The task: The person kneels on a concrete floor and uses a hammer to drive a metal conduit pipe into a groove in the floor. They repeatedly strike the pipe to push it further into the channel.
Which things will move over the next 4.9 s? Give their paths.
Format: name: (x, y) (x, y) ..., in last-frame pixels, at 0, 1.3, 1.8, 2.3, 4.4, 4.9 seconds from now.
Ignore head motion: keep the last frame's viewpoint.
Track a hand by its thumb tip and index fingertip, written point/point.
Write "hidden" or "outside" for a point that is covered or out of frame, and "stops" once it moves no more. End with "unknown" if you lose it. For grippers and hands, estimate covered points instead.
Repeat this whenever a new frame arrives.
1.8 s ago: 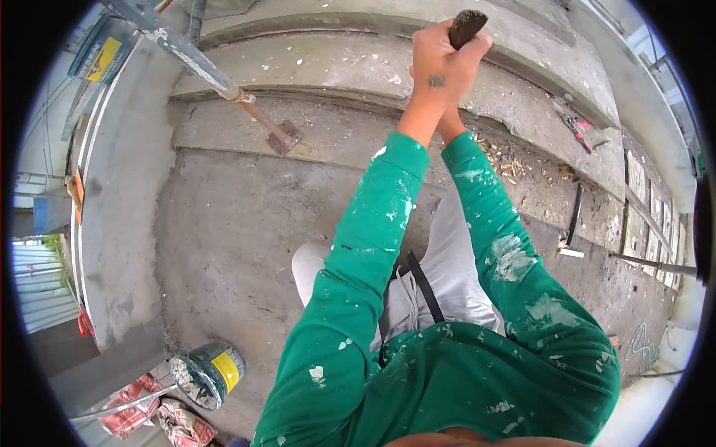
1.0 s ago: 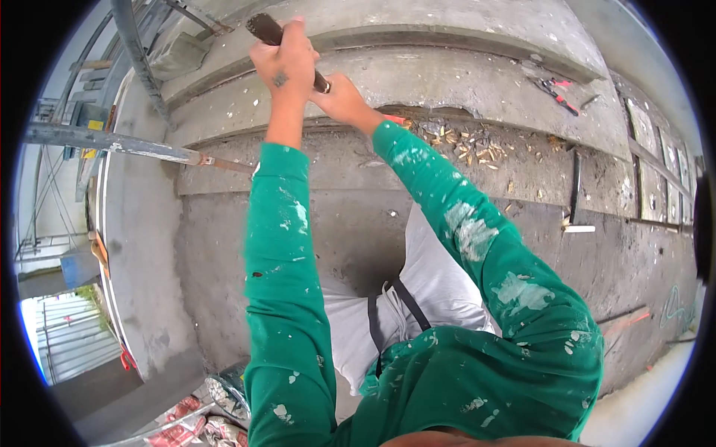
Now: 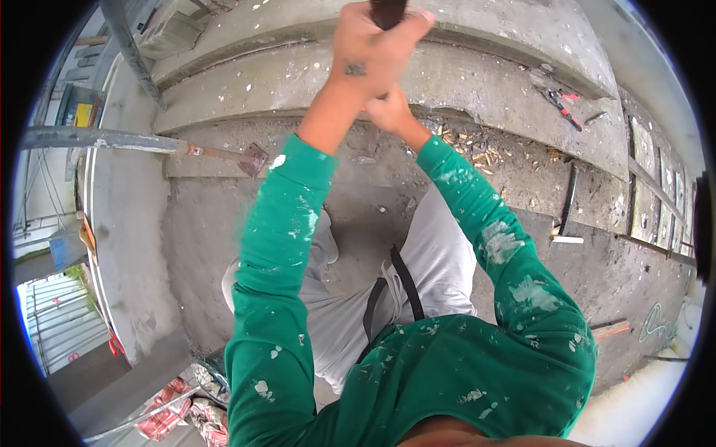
dark steel crowbar: (384, 67) (352, 79) (302, 54) (342, 43) (364, 99) (278, 124)
left hand: (417, 10)/(401, 36) outside outside outside unknown
right hand: (353, 83)/(365, 98) outside/(325, 16) outside outside (300, 1)/(329, 23) (361, 108)/(358, 106)

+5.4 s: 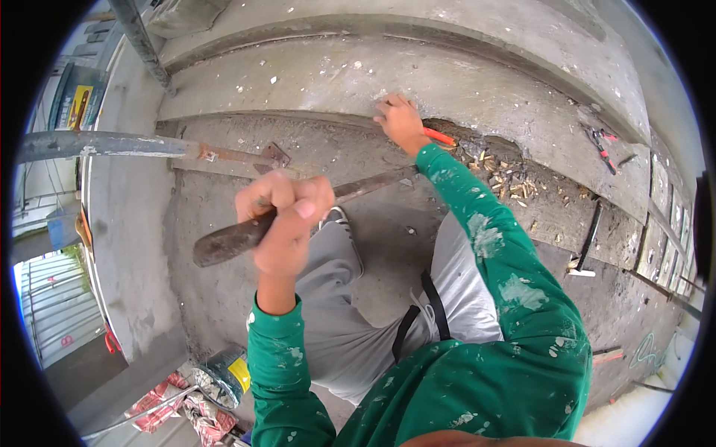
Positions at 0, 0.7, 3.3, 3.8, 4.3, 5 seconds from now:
dark steel crowbar: (336, 196) (345, 194) (383, 180) (369, 187) (374, 185) (284, 184)
orange conduit pipe with wooden strip: (434, 135) (434, 135) (434, 135) (419, 127) (414, 122) (392, 126)
left hand: (307, 205)/(277, 219) (342, 212)/(302, 219) (342, 173)/(302, 181) (337, 181)/(304, 192) (356, 177)/(320, 186) (197, 148)/(192, 178)
right hand: (378, 121)/(379, 108) (383, 121)/(381, 105) (447, 159)/(466, 152) (433, 142)/(442, 133) (438, 144)/(449, 135) (433, 142)/(441, 132)

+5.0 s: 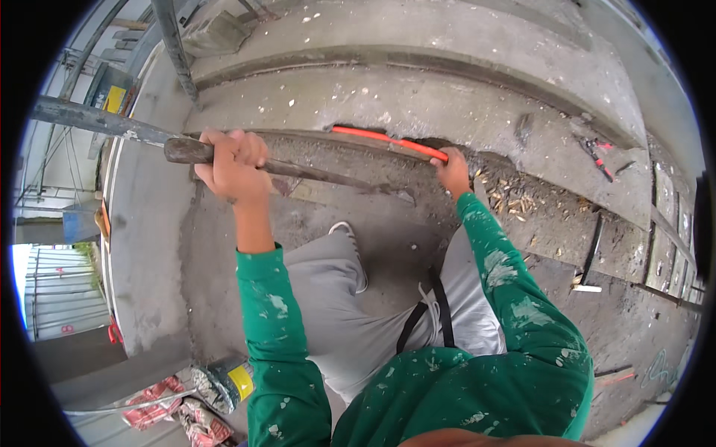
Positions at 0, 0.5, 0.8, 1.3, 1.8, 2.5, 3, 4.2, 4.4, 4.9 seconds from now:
dark steel crowbar: (293, 170) (279, 168) (290, 158) (285, 183) (446, 138) (331, 45) (268, 95) (268, 87) (259, 186) (270, 138)
orange conduit pipe with wooden strip: (392, 140) (391, 141) (397, 139) (382, 140) (382, 140) (382, 140) (382, 140) (382, 140) (373, 144) (372, 143)
left hand: (230, 136)/(223, 157) (212, 137)/(202, 158) (232, 120)/(221, 143) (178, 163)/(180, 185) (346, 118)/(348, 118) (334, 97)/(347, 109) (222, 23)/(235, 26) (254, 31)/(259, 44) (263, 214)/(268, 212) (258, 219)/(265, 217)
right hand: (434, 159)/(442, 150) (435, 161)/(441, 151) (442, 157)/(451, 148) (448, 183)/(432, 186) (616, 181)/(605, 138) outside unknown

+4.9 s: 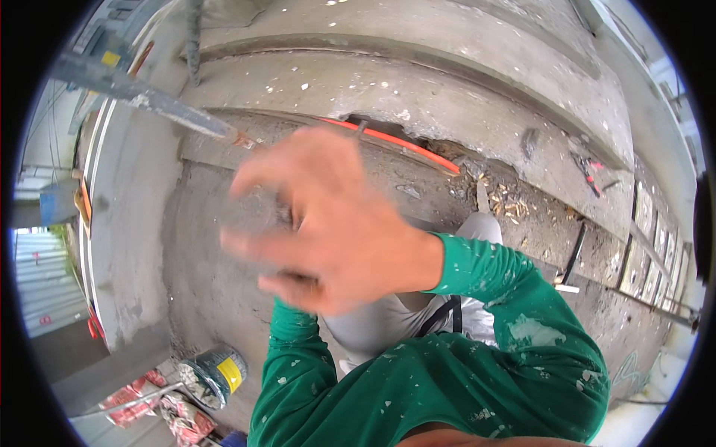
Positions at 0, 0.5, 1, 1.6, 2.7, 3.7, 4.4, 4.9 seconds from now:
dark steel crowbar: (356, 134) (390, 49) (368, 164) (356, 143) (397, 101) (371, 94) (345, 160) (331, 194)
orange conduit pipe with wooden strip: (397, 142) (408, 138) (407, 146) (388, 136) (404, 113) (404, 113) (404, 113) (390, 118)
left hand: (318, 220)/(318, 216) outside (358, 186)/(362, 193) (370, 125)/(373, 143) (455, 72)/(458, 67) (377, 20)/(391, 36) (406, 87)/(422, 86) (361, 215)/(371, 211)
right hand: (274, 262)/(257, 229) outside (325, 261)/(338, 250) (425, 169)/(437, 160) (436, 163)/(450, 160) (521, 236)/(525, 223) (266, 138)/(320, 59) (356, 208)/(363, 192)

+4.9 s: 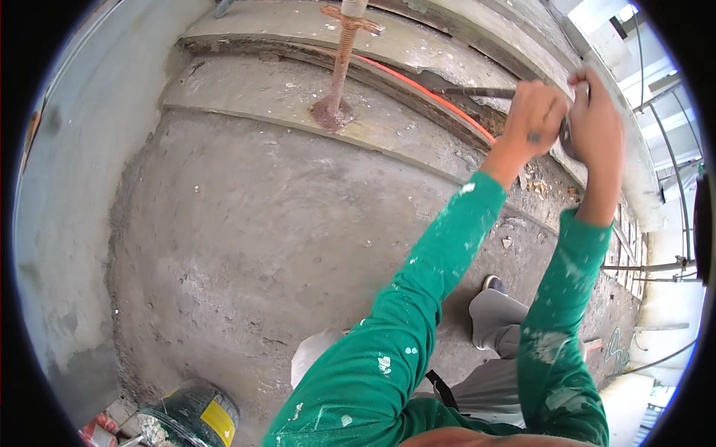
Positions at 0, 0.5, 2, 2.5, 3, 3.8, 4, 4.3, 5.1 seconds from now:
dark steel crowbar: (506, 94) (548, 160) (550, 129) (560, 128) (515, 114) (531, 121) (534, 117) (519, 114) (566, 106)
orange conduit pipe with wooden strip: (431, 95) (433, 96) (436, 98) (437, 100) (436, 110) stops
small steel chisel: (614, 168) (614, 168) (614, 168) (614, 168) (614, 168) (614, 168) (614, 168) (614, 168) (603, 205)
left hand: (565, 107)/(556, 113) (556, 156)/(543, 158) (553, 132)/(546, 138) (568, 150)/(558, 150) (522, 119)/(519, 110) (556, 144)/(537, 147) (563, 134)/(543, 142) (551, 137)/(531, 150) (592, 125)/(571, 133)
right hand: (581, 91)/(575, 85) (568, 158)/(565, 150) (569, 130)/(568, 119) (582, 142)/(580, 124) (579, 180)/(589, 162) (571, 228)/(582, 230) (587, 195)/(594, 194) (606, 177)/(610, 174) (610, 196)/(605, 186)

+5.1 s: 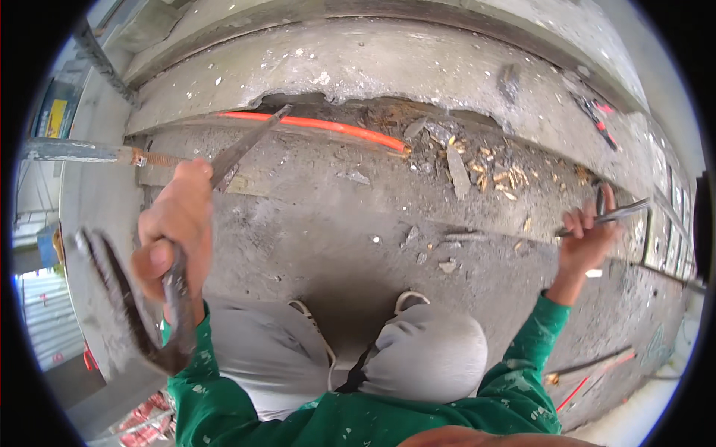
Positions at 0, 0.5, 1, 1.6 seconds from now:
dark steel crowbar: (213, 179) (208, 234) (215, 224) (195, 224)
small steel chisel: (604, 218) (405, 110) (423, 99) (447, 142)
left hand: (167, 264)/(195, 262) (199, 312)/(211, 291) (193, 320)/(206, 304) (159, 315)/(172, 312)
right hand: (611, 211)/(606, 186) (413, 76)/(409, 83) (426, 88)/(419, 95) (446, 124)/(438, 126)

